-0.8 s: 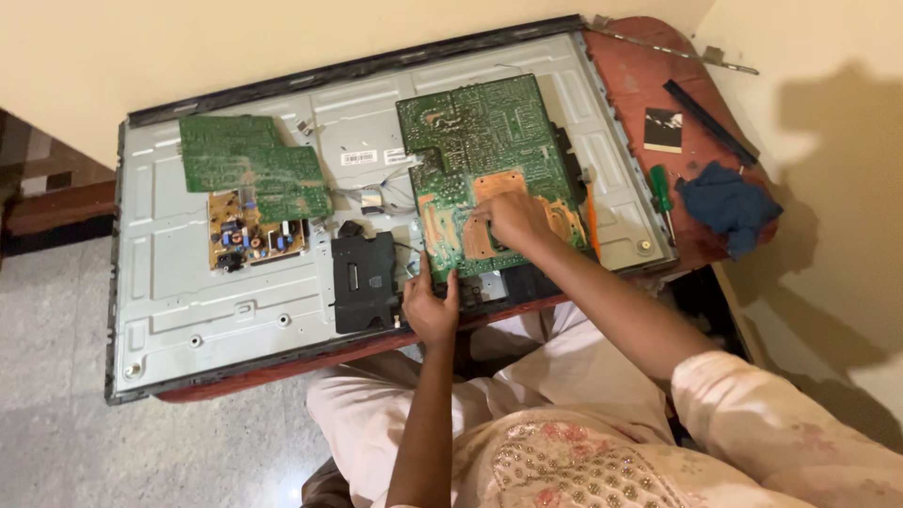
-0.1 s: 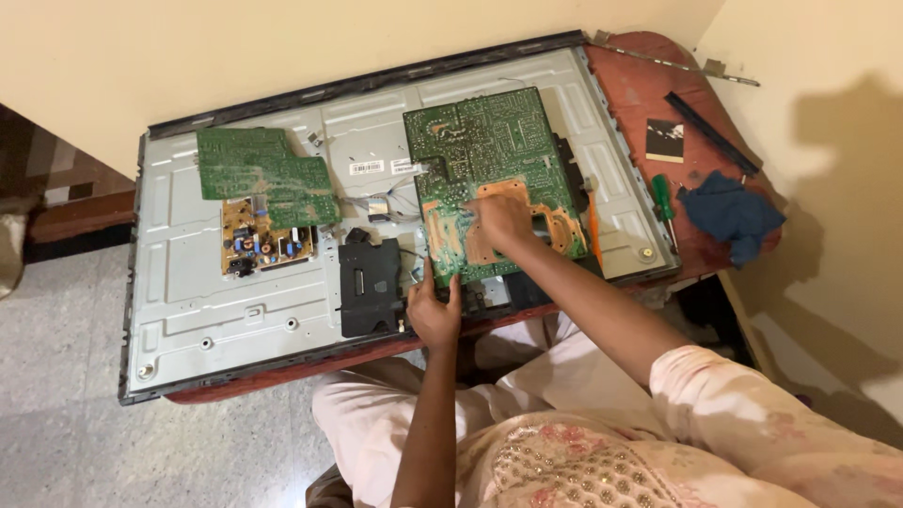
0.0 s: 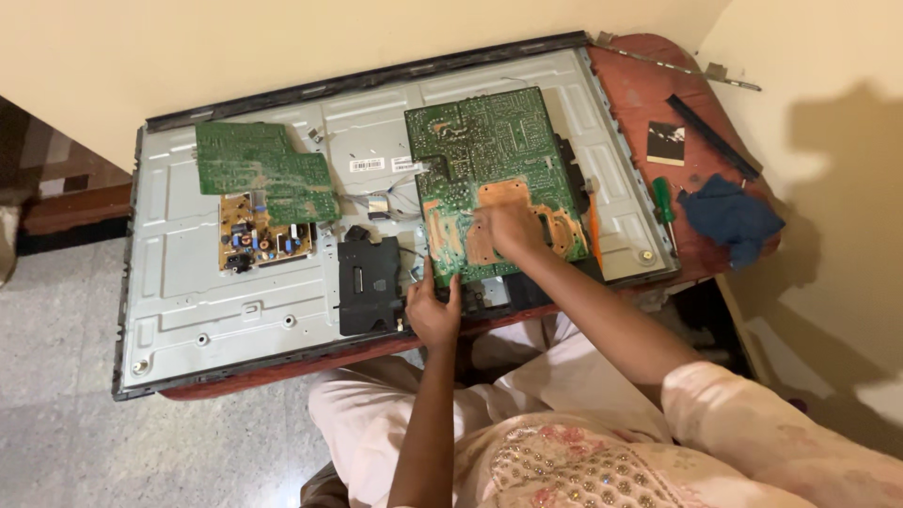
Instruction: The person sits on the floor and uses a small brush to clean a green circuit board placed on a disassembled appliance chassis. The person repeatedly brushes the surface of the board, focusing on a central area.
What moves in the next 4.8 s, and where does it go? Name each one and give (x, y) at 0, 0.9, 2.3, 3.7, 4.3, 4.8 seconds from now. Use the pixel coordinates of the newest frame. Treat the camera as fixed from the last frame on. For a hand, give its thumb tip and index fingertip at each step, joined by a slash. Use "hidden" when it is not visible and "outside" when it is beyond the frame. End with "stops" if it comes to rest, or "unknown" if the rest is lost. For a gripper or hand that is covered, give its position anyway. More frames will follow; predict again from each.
right hand: (491, 218)/(475, 213) (494, 219)/(479, 212) (492, 213)/(478, 203) (493, 213)/(480, 206) (496, 219)/(484, 212) (506, 218)/(500, 205)

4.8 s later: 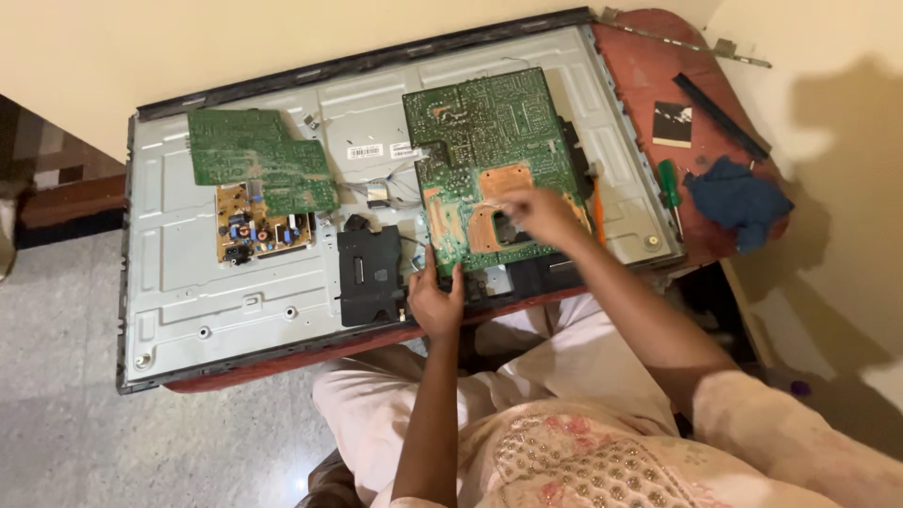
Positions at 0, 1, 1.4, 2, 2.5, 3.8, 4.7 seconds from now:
small orange brush: (598, 212) (464, 249) (533, 190) (468, 247) (523, 225) (424, 250) (515, 209)
right hand: (508, 205)/(502, 191) (485, 261)/(476, 246) (531, 208)/(530, 209) (486, 271)/(473, 254) (539, 251)/(528, 246) (460, 271)/(441, 254) (530, 242)/(516, 215)

